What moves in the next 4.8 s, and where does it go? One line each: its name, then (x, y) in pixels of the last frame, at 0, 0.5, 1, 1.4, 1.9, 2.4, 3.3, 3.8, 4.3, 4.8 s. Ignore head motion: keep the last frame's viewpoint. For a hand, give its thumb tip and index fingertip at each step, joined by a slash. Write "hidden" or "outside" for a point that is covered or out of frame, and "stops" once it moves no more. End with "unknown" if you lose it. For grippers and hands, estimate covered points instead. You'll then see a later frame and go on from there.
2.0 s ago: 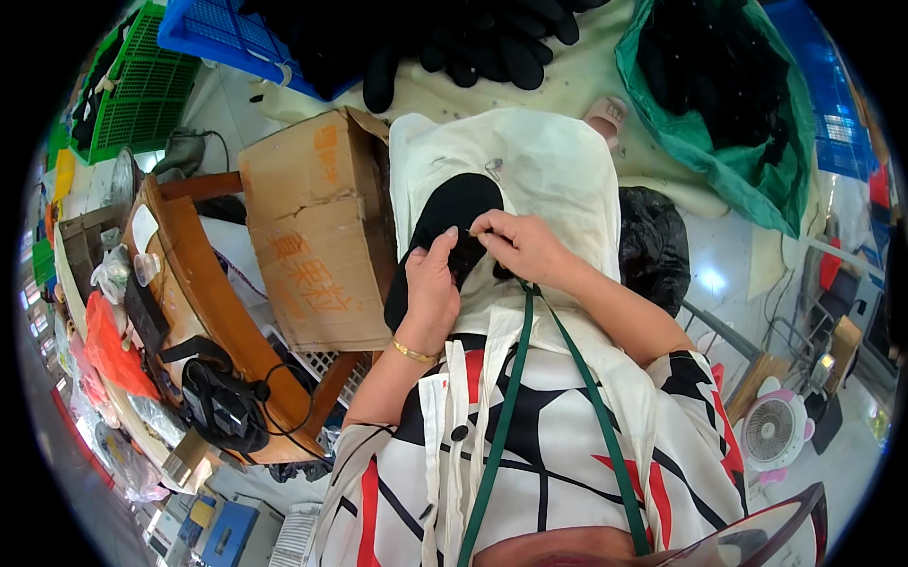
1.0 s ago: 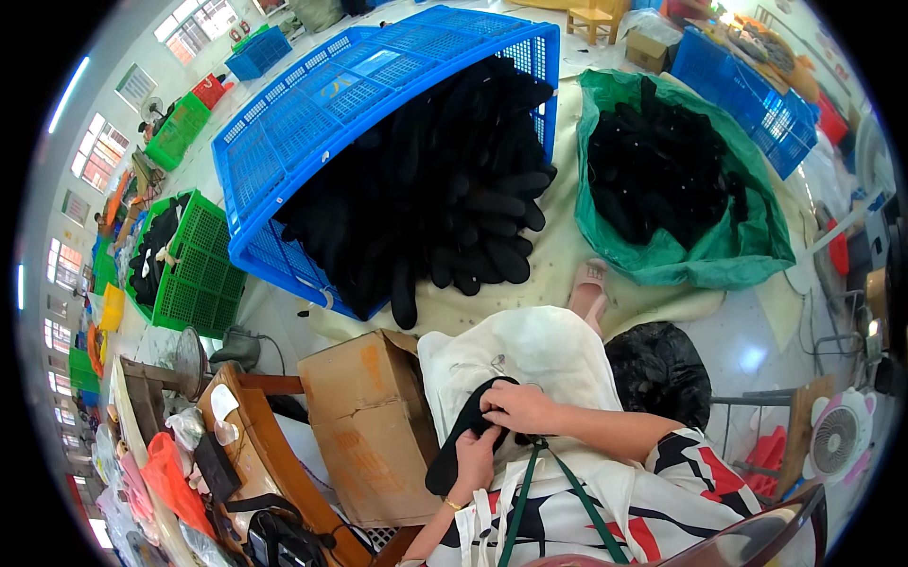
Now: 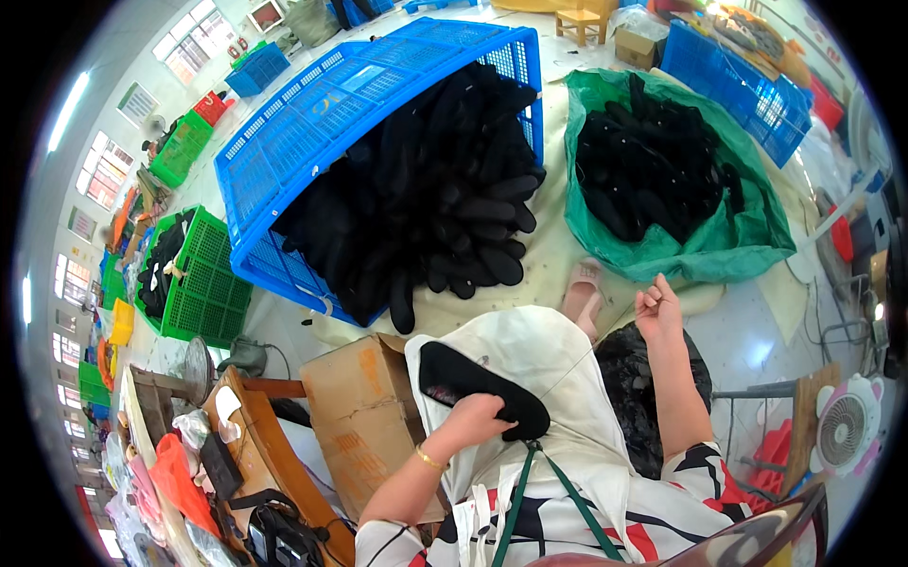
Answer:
black fabric shoe upper: (480, 386) (506, 386) (505, 387) (515, 395) (504, 396) (499, 385) (498, 381) (496, 380) (493, 387) (493, 388)
sewing needle with black thread: (657, 279) (663, 306) (679, 303) (629, 319) (510, 415) (512, 417) (521, 416) hidden hidden hidden
left hand: (514, 426)/(493, 419) (526, 419)/(515, 411) (523, 421)/(509, 416) (510, 419)/(507, 416) (498, 415)/(504, 416) (499, 416)/(504, 415) (513, 422)/(513, 417) (516, 426)/(516, 424) (501, 430)/(500, 427) (504, 436)/(502, 431)
right hand: (660, 275)/(659, 287) (668, 302)/(666, 313) (682, 302)/(678, 309) (629, 324)/(627, 318) (524, 418)/(519, 413) (527, 421)/(522, 417) (524, 419)/(530, 423) (527, 426)/(517, 414) (506, 411)/(507, 413) (506, 431)/(510, 428)

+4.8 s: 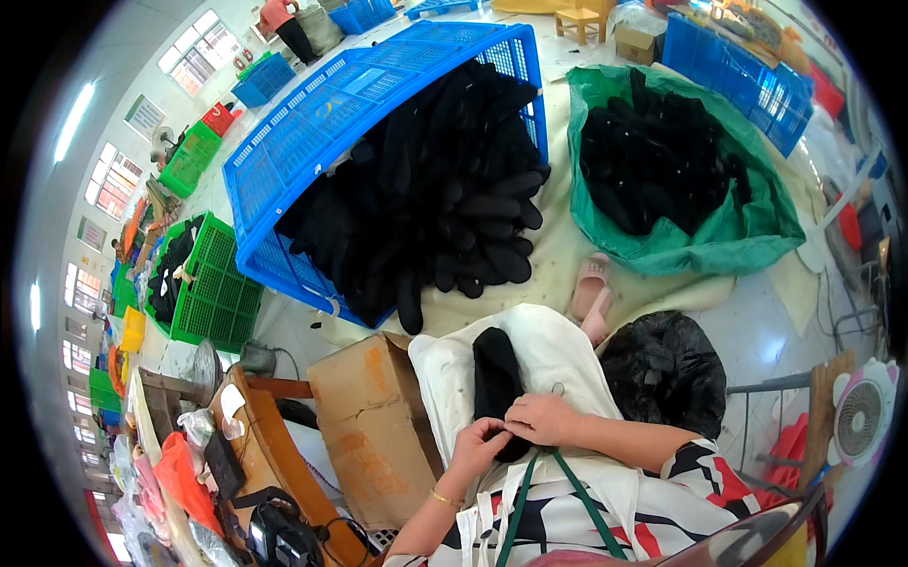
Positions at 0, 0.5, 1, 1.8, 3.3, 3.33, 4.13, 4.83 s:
sewing needle with black thread: hidden hidden hidden (688, 288) (512, 428) (511, 428) (501, 390) (512, 425)
right hand: (511, 426)/(515, 423) (508, 421)/(512, 419) (505, 440)/(514, 435) (691, 291)/(684, 296) (523, 427)/(523, 422) (521, 427)/(522, 422) (500, 386)/(503, 394) (524, 426)/(522, 424)

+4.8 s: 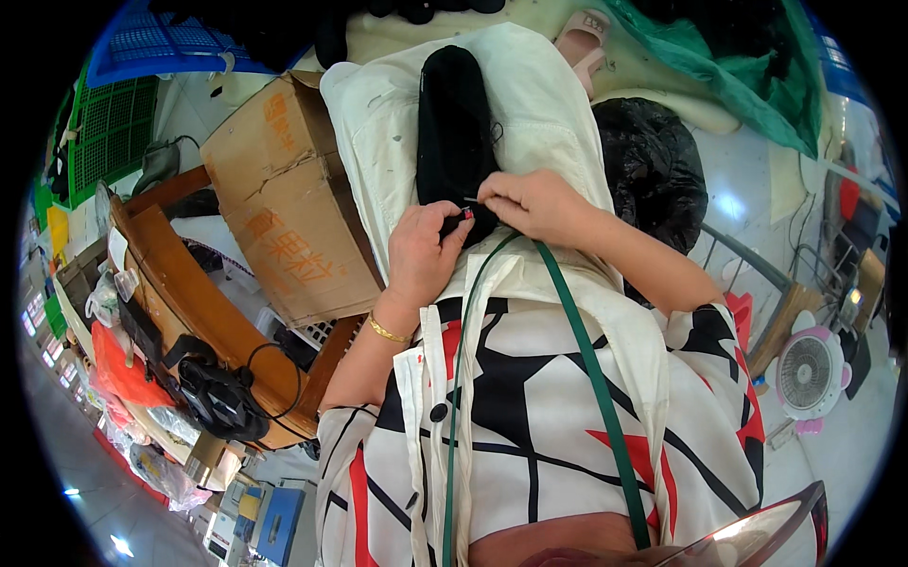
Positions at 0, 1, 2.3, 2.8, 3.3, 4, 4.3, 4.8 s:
right hand: (491, 203)/(487, 199) (495, 223)/(497, 215) (490, 217)/(490, 210) (492, 217)/(494, 215) (491, 217)/(487, 213) (480, 214)/(490, 211) (466, 207)/(474, 198) (466, 208)/(475, 203)

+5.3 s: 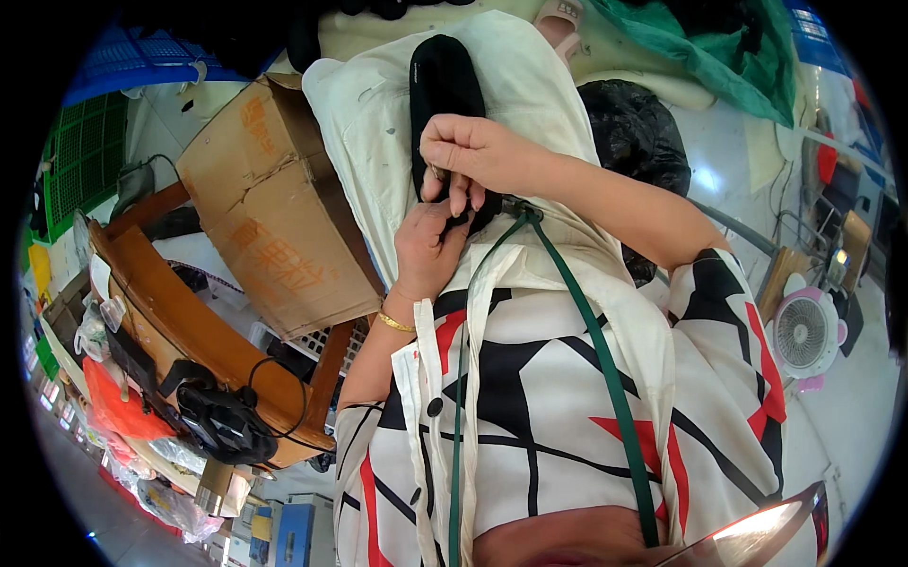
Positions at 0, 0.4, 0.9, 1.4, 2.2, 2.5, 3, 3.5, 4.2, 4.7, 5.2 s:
black fabric shoe upper: (447, 111) (451, 141) (454, 185) (447, 134) (338, 148) (395, 168) (410, 150) (407, 168) (418, 163) (440, 197) (429, 176)
sewing needle with black thread: (423, 153) hidden hidden hidden hidden (675, 28) (456, 75) (366, 121) (389, 109) (405, 146) (383, 113)
left hand: (465, 220)/(461, 204) (461, 220)/(459, 203) (456, 206)/(445, 208) (455, 222)/(419, 231) (246, 172)/(250, 138) (324, 120)/(320, 107) (337, 107)/(332, 107) (354, 114)/(354, 107) (353, 111)/(358, 102) (389, 163)/(373, 164) (379, 156)/(365, 149)
right hand: (424, 153)/(439, 172) outside unknown

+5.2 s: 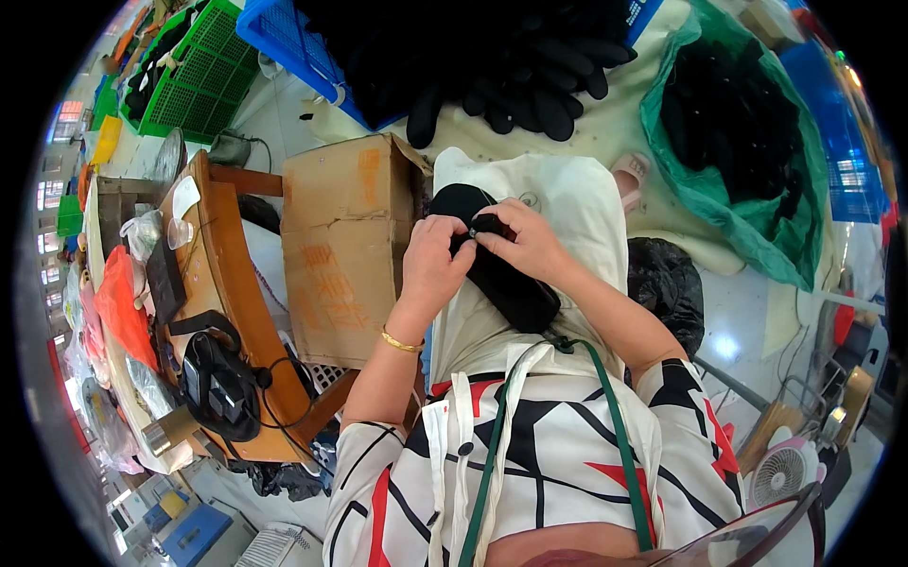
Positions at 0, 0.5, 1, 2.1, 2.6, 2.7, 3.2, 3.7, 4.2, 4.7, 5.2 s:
black fabric shoe upper: (499, 272) (497, 270) (495, 262) (487, 259) (486, 257) (488, 260) (494, 259) (496, 261) (478, 271) stops
sewing needle with black thread: (484, 213) (489, 205) (511, 210) (551, 224) (551, 235) (556, 239) (606, 280) (531, 225) (467, 240) stops
left hand: (469, 243)/(461, 233) (473, 244)/(467, 238) (459, 225)/(460, 236) (442, 233)/(441, 242) (448, 228)/(443, 241) (449, 231)/(445, 246) (463, 235)/(454, 232) (464, 220)/(442, 228) (448, 229)/(445, 240) stops
right hand: (485, 238)/(483, 219) (488, 239)/(499, 231) (510, 219)/(522, 226) (548, 215)/(555, 251) (550, 226)/(556, 265) (555, 228)/(562, 269) (616, 276)/(610, 284) (533, 233)/(529, 238) (486, 249)/(481, 244) stops

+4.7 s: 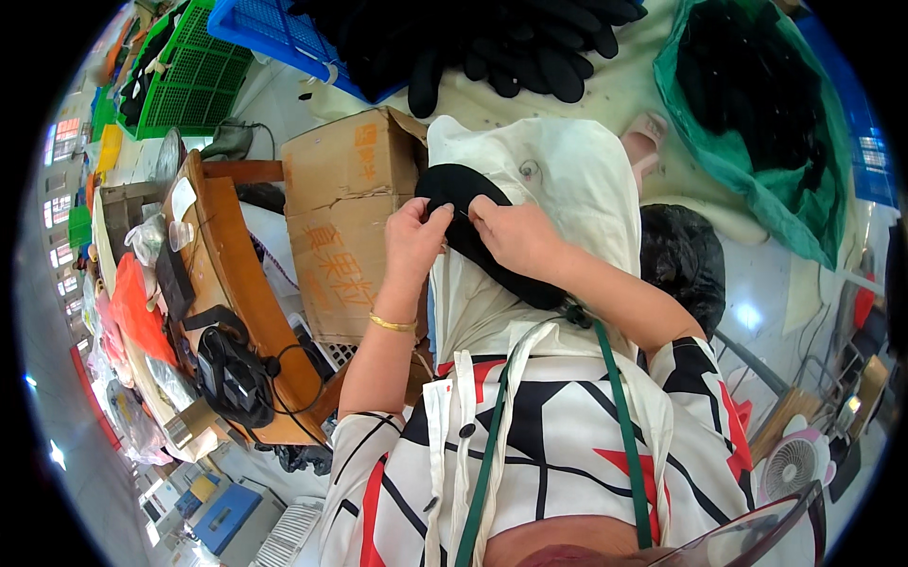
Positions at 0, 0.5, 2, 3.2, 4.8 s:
black fabric shoe upper: (480, 248) (480, 248) (487, 252) (506, 251) (495, 240)
sewing needle with black thread: (465, 215) (462, 213) (461, 212) (443, 195) (505, 180)
left hand: (446, 206)/(442, 219) (447, 207)/(443, 218) (448, 204)/(443, 216) (438, 194)/(452, 213) (453, 237)/(463, 216)
right hand: (480, 223)/(480, 216) (483, 223)/(478, 216) (487, 220)/(485, 214) (454, 208)/(460, 206) (509, 188)/(511, 183)

